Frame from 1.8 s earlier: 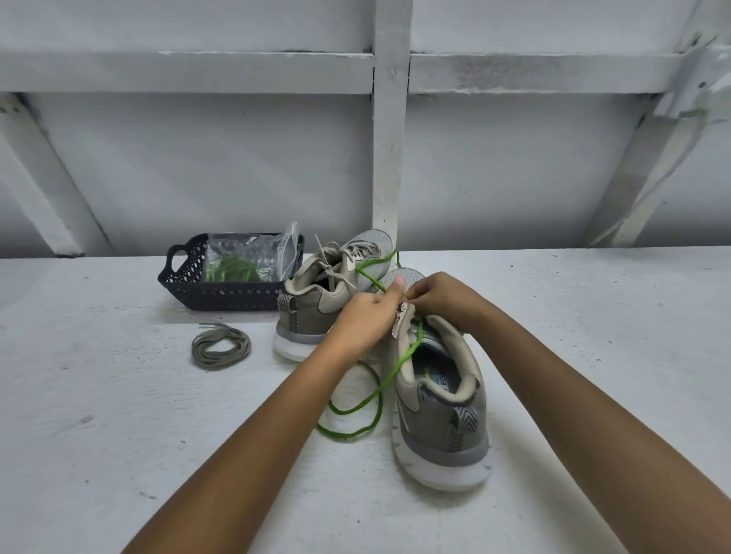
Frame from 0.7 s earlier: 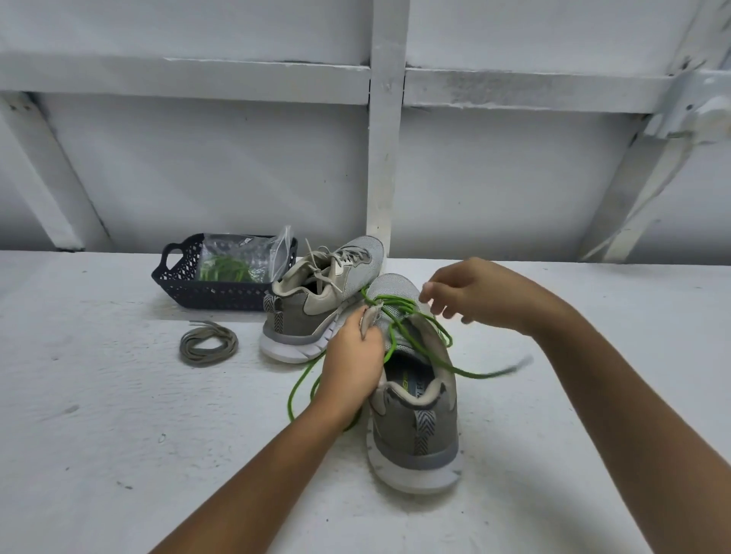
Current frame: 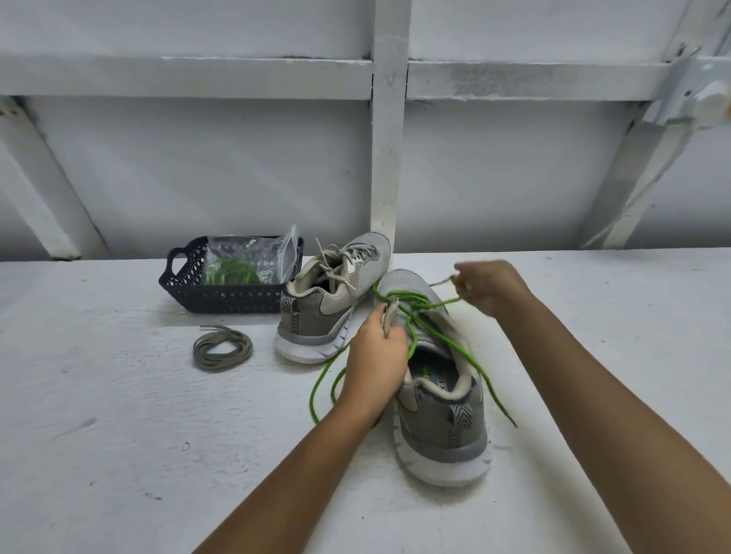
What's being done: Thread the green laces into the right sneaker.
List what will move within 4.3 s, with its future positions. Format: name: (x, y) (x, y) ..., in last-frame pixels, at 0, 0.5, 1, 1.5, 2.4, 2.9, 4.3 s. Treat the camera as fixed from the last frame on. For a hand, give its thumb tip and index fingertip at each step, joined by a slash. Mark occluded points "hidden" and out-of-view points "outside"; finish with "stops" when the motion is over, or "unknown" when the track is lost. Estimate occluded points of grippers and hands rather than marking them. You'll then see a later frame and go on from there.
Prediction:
green shoelace: (417, 311) (393, 300) (387, 300) (409, 302) (414, 307) (399, 299) (423, 299)
left hand: (392, 325)/(400, 303) (395, 322)/(405, 329) (395, 320)/(404, 305) (397, 320)/(407, 309) (396, 321)/(397, 304) (393, 320)/(388, 290) (378, 209)/(397, 228)
right hand: (453, 277)/(453, 268) (381, 252)/(378, 260) (409, 299)/(410, 306) (428, 309)/(453, 332) (444, 327)/(461, 350) (404, 303)/(410, 312) (429, 248)/(407, 253)

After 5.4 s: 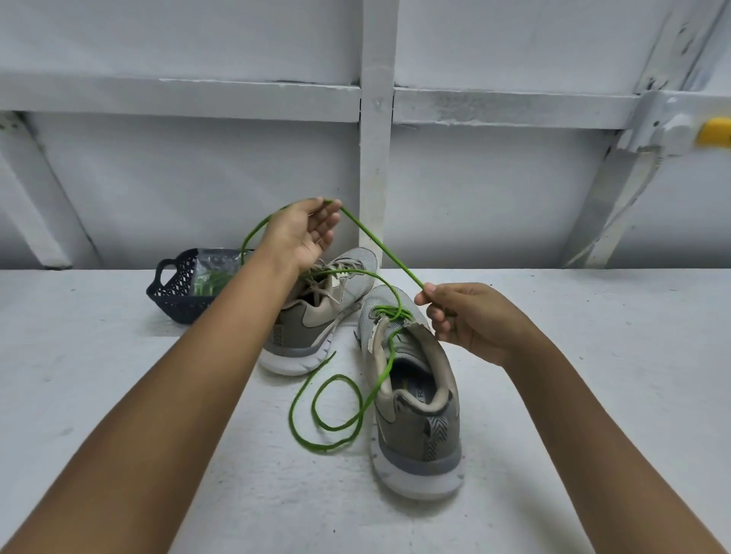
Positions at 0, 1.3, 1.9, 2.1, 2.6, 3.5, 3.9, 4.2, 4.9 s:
green shoelace: (395, 313) (398, 308) (399, 305) (403, 305) (389, 317) (397, 317) (393, 318) (393, 344) (388, 324)
left hand: (323, 202)/(331, 203) (413, 323)/(403, 317) (398, 316)/(391, 321) (388, 304)/(389, 312) (274, 261)/(277, 262) (387, 305)/(386, 314) (373, 300)/(364, 311) (400, 317)/(396, 319) (364, 329)/(372, 333)
right hand: (420, 286)/(413, 303) (417, 315)/(417, 311) (416, 319)/(416, 321) (421, 315)/(427, 322) (433, 307)/(429, 312) (439, 314)/(431, 325) (441, 316)/(437, 325) (440, 318)/(431, 326) (419, 323)/(428, 328)

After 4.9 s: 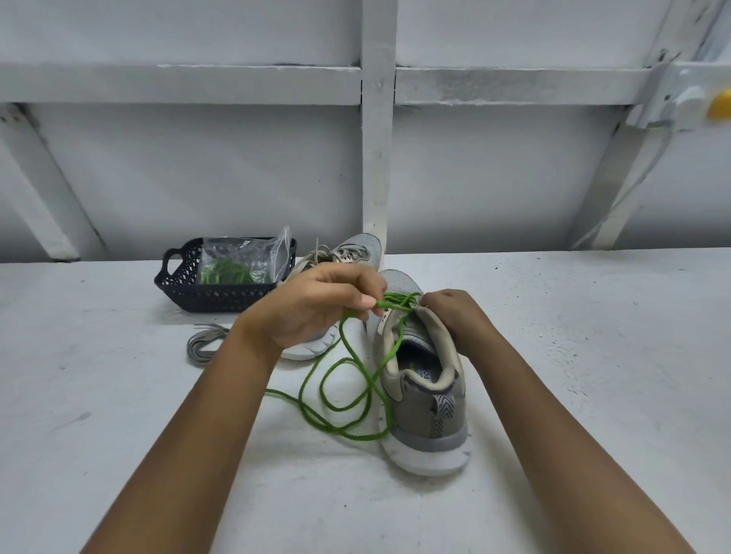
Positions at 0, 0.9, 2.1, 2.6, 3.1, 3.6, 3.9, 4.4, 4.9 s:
green shoelace: (394, 305) (402, 319) (400, 301) (403, 303) (399, 300) (389, 297) (391, 297) (392, 298) (401, 303)
left hand: (371, 311)/(379, 314) (371, 316)/(381, 304) (375, 273)/(367, 249) (380, 279)/(379, 273) (370, 294)/(375, 290) (372, 295)/(375, 292) (378, 299)/(379, 296) (386, 301)/(387, 305) (406, 322)/(378, 282)
right hand: (424, 306)/(434, 311) (429, 305)/(430, 314) (454, 224)/(444, 231) (392, 251)/(394, 258) (404, 266)/(406, 290) (395, 311)/(398, 316) (395, 312)/(395, 314) (396, 313)/(389, 316) (421, 303)/(417, 302)

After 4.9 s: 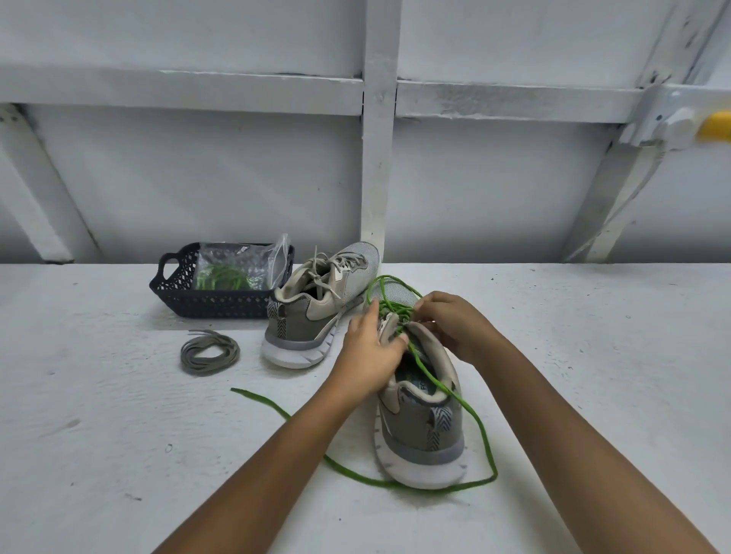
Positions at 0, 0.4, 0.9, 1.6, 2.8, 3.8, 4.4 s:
green shoelace: (399, 313) (409, 312) (394, 312) (399, 322) (405, 336) (406, 311) (403, 312)
left hand: (404, 332)/(376, 291) (379, 328)/(374, 298) (377, 328)/(379, 305) (378, 327)/(388, 318) (380, 328)/(381, 310) (362, 208)/(372, 216) (379, 243)/(385, 254)
right hand: (418, 313)/(415, 312) (473, 282)/(473, 290) (399, 307)/(400, 311) (422, 290)/(444, 321) (432, 355)/(431, 370) (413, 240)/(391, 253) (402, 272)/(393, 285)

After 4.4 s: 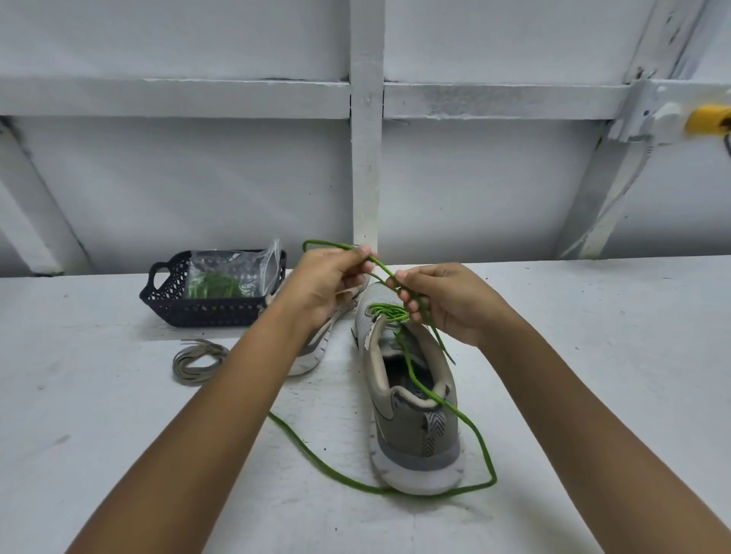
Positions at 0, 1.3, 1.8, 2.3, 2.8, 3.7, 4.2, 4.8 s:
green shoelace: (395, 315) (396, 308) (395, 309) (398, 312) (406, 311) (415, 319) (399, 317) (410, 323)
left hand: (369, 247)/(375, 258) (390, 328)/(400, 319) (390, 329)/(403, 323) (396, 320)/(400, 331) (396, 316)/(389, 306) (402, 321)/(395, 308) (351, 282)/(358, 296) (396, 307)/(389, 304)
right hand: (393, 276)/(384, 288) (415, 306)/(416, 304) (409, 311)/(411, 308) (409, 318)/(408, 318) (407, 320)/(417, 323) (423, 319)/(423, 321) (426, 319)/(431, 322) (414, 319)/(399, 339)

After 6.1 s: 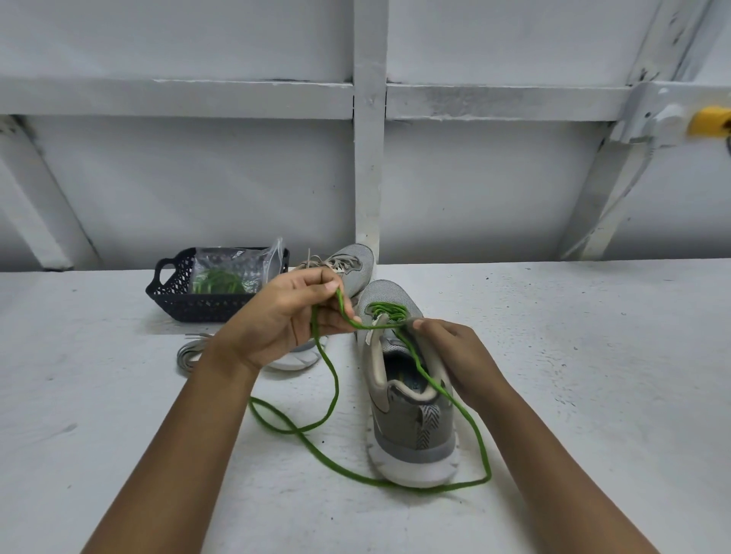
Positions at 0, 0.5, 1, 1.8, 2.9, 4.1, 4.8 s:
green shoelace: (394, 324) (390, 314) (403, 315) (385, 321) (388, 309) (378, 307) (381, 307)
left hand: (336, 288)/(344, 299) (344, 272)/(351, 280) (392, 337)/(406, 329) (364, 242)/(368, 243) (338, 224)/(346, 226) (353, 305)/(358, 299) (366, 305)/(369, 301)
right hand: (413, 321)/(402, 338) (392, 333)/(390, 305) (428, 276)/(425, 279) (373, 309)/(381, 325) (373, 272)/(363, 291) (379, 304)/(401, 330) (389, 325)/(383, 325)

